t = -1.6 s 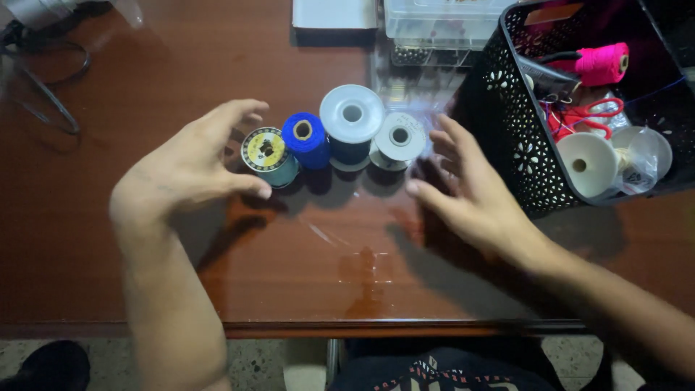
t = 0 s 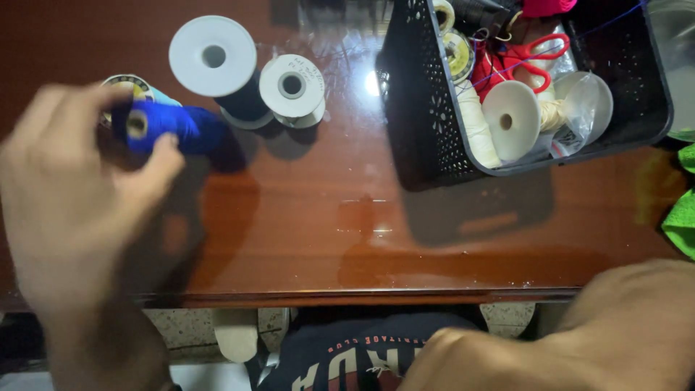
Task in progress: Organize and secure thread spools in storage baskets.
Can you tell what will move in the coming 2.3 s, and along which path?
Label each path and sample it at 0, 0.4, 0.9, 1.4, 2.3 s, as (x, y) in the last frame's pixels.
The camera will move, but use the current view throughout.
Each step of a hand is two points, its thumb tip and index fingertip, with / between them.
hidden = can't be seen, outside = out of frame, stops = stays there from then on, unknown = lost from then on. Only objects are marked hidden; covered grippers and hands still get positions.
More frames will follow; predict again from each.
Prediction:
tall blue thread cone: (168, 127) (152, 77) (148, 82) stops
black perforated basket of threads: (521, 76) (521, 76) (521, 76) (547, 24) (548, 70)
red-handled scissors: (516, 59) (516, 59) (516, 59) (516, 59) (516, 101)
left hand: (164, 140)/(123, 97) (141, 83)/(102, 21) (103, 83)/outside (494, 236)/(515, 129) (465, 182)/(472, 176)

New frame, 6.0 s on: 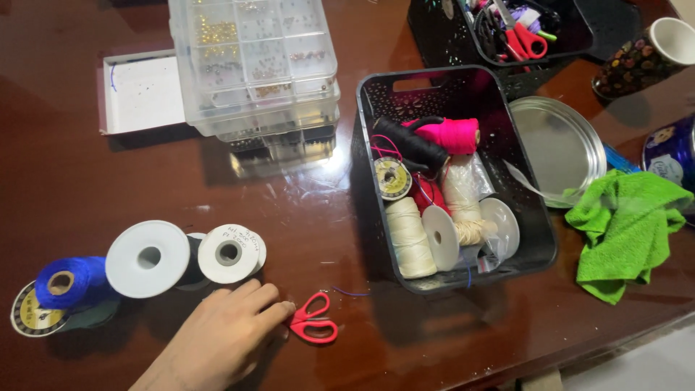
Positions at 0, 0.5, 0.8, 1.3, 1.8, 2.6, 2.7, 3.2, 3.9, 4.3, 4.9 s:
red-handled scissors: (301, 318) (299, 310) (286, 326) stops
slim white thread cone: hidden hidden hidden (587, 171) (544, 186) (542, 189) (543, 187) (561, 204) (561, 204) hidden hidden
blue cord spool with cardboard ends: (391, 178) (391, 178) (391, 178) hidden hidden (526, 62) (482, 45) (236, 69) hidden hidden (277, 361)
left hand: (284, 338)/(288, 316) (288, 331)/(296, 287) (343, 382)/(366, 313) (397, 216)/(387, 202) (393, 200)/(396, 179) (483, 50)/(448, 50) (451, 25)/(427, 29) (70, 44)/(204, 69) unknown

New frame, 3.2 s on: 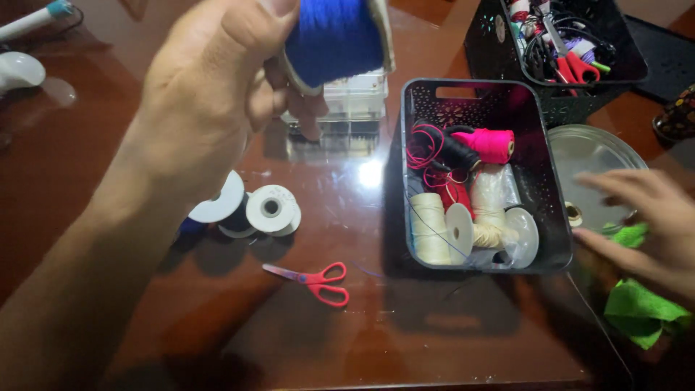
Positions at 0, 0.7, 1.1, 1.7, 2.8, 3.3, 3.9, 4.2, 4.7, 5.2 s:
blue cord spool with cardboard ends: (335, 38) hidden hidden (316, 249) (283, 340) (290, 322) (287, 336) (287, 340) (298, 341) (291, 342)
right hand: (586, 230)/(584, 188) (571, 90)/(502, 138) (453, 168)/(473, 212) (385, 242)/(389, 235) (319, 299)/(339, 290) (349, 364)/(346, 345) (353, 353)/(349, 337) (348, 347)/(343, 334) (345, 347)/(340, 336) (345, 346)/(337, 331)

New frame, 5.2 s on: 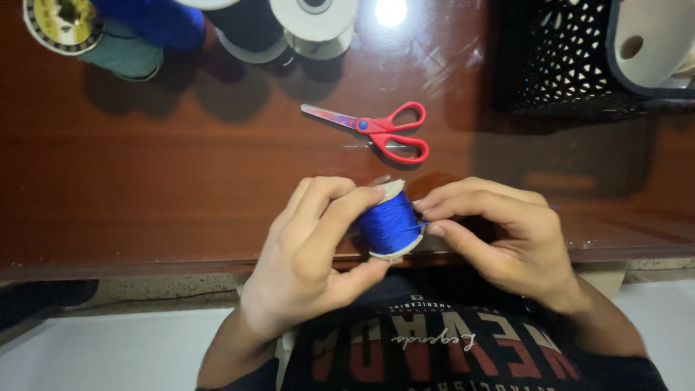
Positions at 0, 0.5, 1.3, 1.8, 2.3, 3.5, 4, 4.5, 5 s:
blue cord spool with cardboard ends: (389, 222) (385, 229) (381, 229) (379, 226) (374, 220) (362, 195) (439, 294) (404, 251) (380, 220)
left hand: (383, 259)/(386, 186) (406, 258)/(388, 190) (404, 261)/(379, 202) (396, 249)/(386, 189) (393, 282)/(372, 176) (334, 265)/(311, 182) (413, 347)/(436, 298) (399, 281)/(405, 271) (395, 261)/(397, 253)
right hand: (438, 227)/(429, 209) (497, 221)/(492, 214) (572, 200)/(547, 199) unknown

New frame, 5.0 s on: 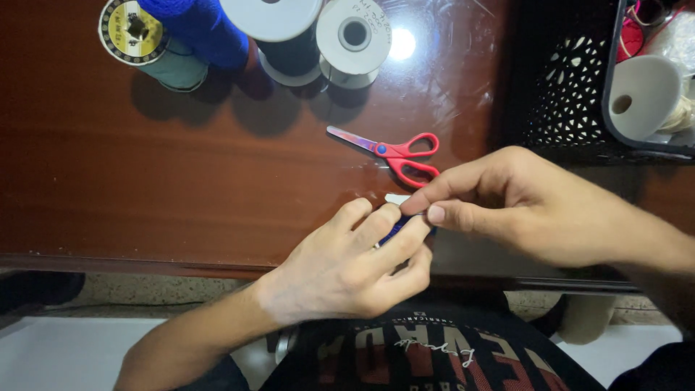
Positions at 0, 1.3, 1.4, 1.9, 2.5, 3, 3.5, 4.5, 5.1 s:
blue cord spool with cardboard ends: (397, 220) (401, 229) (399, 229) (398, 234) (407, 238) (419, 235) (419, 232) (420, 235) (418, 229)
left hand: (409, 260)/(412, 252) (392, 259)/(405, 230) (398, 260)/(402, 222) (395, 286)/(384, 199) (401, 278)/(395, 198) (410, 289)/(407, 199) (417, 284)/(404, 194) (422, 280)/(423, 233) (408, 281)/(407, 213)
right hand: (434, 214)/(406, 216) (460, 241)/(440, 216) (459, 242)/(439, 218) (457, 238)/(439, 233) (467, 257)/(455, 246) (469, 250)/(452, 240) (477, 247)/(463, 236) (485, 259)/(472, 237) (483, 231)/(469, 209)

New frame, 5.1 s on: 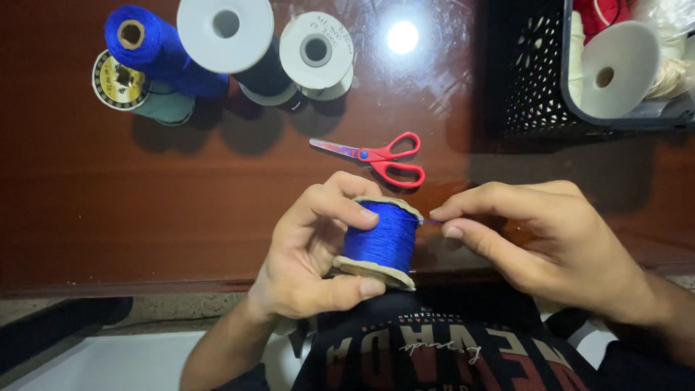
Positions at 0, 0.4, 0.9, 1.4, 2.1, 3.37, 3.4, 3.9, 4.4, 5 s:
blue cord spool with cardboard ends: (380, 240) (392, 222) (405, 233) (403, 228) (400, 231) (402, 232) (402, 232) (407, 232) (413, 229) (418, 224)
left hand: (376, 291)/(366, 226) (383, 267)/(388, 211) (388, 257)/(392, 228) (392, 252)/(391, 223) (383, 253)/(396, 217) (385, 263)/(402, 222) (386, 263)/(403, 223) (390, 260)/(407, 234) (394, 259)/(413, 230) (396, 259)/(418, 227)
right hand: (457, 233)/(441, 212) (478, 232)/(465, 214) (503, 210)/(489, 228) (444, 249)/(447, 205) (431, 257)/(438, 235) (441, 260)/(452, 243) (439, 253)/(455, 241) (439, 250)/(469, 239) (456, 265)/(443, 247) (500, 230)/(493, 208)

